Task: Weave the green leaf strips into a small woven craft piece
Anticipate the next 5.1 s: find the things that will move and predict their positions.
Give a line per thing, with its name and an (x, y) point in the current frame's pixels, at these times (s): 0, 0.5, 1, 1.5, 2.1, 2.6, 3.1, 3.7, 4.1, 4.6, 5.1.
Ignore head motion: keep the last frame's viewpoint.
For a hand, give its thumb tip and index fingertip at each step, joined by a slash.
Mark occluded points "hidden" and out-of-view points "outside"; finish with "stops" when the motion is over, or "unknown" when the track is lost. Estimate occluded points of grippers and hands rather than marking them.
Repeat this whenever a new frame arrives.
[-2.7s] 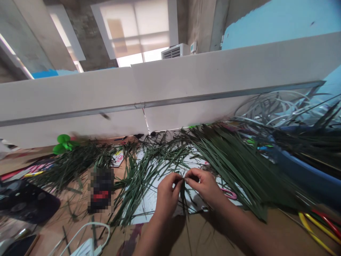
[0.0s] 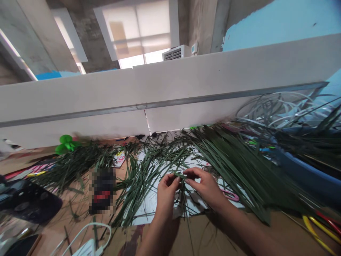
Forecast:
green woven leaf craft piece: (182, 183) (182, 185) (182, 181) (182, 179) (182, 178) (180, 179) (180, 177) (179, 180) stops
left hand: (182, 176)/(179, 177) (177, 174)/(175, 175) (180, 179)/(174, 174) (184, 185)/(181, 175) (184, 180)/(184, 176) (180, 179)/(181, 173) (178, 177)/(178, 171) (179, 181)/(180, 177) (182, 180)/(183, 177) (182, 178)/(179, 178) (184, 181)/(182, 174)
right hand: (186, 179)/(183, 174) (188, 177)/(189, 178) (183, 182)/(187, 183) (185, 179)/(186, 177) (186, 179)/(187, 178) (190, 173)/(189, 171) (189, 176)/(184, 176) (191, 170)/(190, 168) (191, 170)/(191, 169) (187, 176)/(187, 177) (188, 178)/(187, 181)

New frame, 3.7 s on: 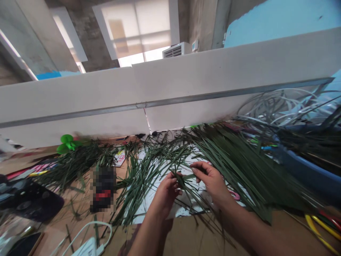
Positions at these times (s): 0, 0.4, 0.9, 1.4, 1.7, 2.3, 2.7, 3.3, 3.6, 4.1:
right hand: (192, 169)/(191, 167) (191, 169)/(191, 168) (188, 175)/(187, 176) (188, 177)/(188, 180) stops

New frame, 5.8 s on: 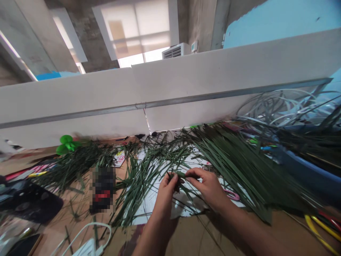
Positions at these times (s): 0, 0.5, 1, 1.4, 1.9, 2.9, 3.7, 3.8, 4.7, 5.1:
left hand: (178, 175)/(178, 177) (171, 171)/(175, 169) (174, 177)/(178, 168) (178, 179)/(179, 169) (178, 179)/(179, 169) (179, 178)/(180, 170) (181, 178)/(182, 170) (181, 178)/(182, 170) (181, 176)/(183, 171) (180, 176)/(181, 169)

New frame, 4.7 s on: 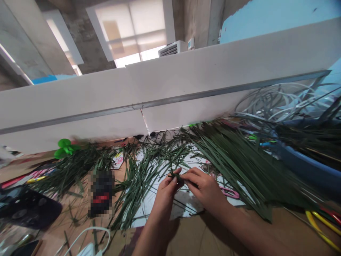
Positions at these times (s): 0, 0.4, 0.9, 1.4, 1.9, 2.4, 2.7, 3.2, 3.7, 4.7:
right hand: (187, 180)/(179, 179) (187, 179)/(178, 178) (187, 179)/(179, 178) (187, 179)/(180, 177) (187, 179)/(179, 176) (186, 179)/(179, 177) (187, 178)/(182, 178) (188, 178)/(182, 179) stops

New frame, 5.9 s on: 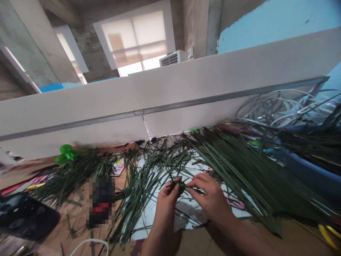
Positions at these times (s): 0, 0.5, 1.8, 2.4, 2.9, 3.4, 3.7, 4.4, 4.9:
green woven leaf craft piece: (182, 186) (179, 184) (176, 185) (182, 182) (192, 177) (188, 177) (178, 192) (191, 194) (187, 196)
left hand: (179, 185)/(179, 178) (173, 181)/(172, 176) (168, 180)/(168, 177) (179, 185)/(180, 179) (198, 200)/(196, 200) (179, 183)/(181, 182) (177, 184)/(176, 181) (193, 194)/(191, 192) (188, 190)/(185, 189)
right hand: (188, 185)/(187, 188) (190, 182)/(189, 184) (190, 179)/(188, 179) (185, 187)/(185, 188) (191, 180)/(193, 177) (188, 182)/(191, 183) (178, 200)/(184, 200) (191, 182)/(191, 182) (188, 188)/(191, 189)

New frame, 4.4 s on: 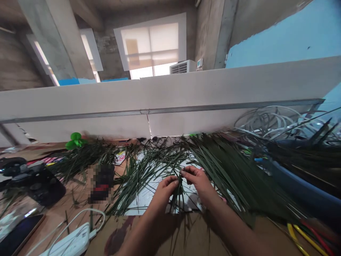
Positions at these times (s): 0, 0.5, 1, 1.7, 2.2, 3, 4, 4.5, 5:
green woven leaf craft piece: (180, 182) (176, 183) (175, 183) (175, 186) (176, 187) (176, 187) (173, 181) (177, 174) (179, 175)
left hand: (181, 182)/(181, 182) (177, 178)/(176, 179) (178, 178)/(175, 179) (178, 178)/(174, 177) (177, 178)/(176, 179) (175, 177)/(174, 179) (169, 174)/(166, 173) (176, 179)/(173, 178) (181, 185)/(177, 184)
right hand: (181, 171)/(182, 173) (178, 176)/(181, 179) (178, 176)/(179, 175) (177, 177)/(176, 177) (178, 178)/(177, 180) (176, 177)/(176, 180) (174, 179)/(174, 177) (176, 178)/(178, 174) (180, 170)/(181, 171)

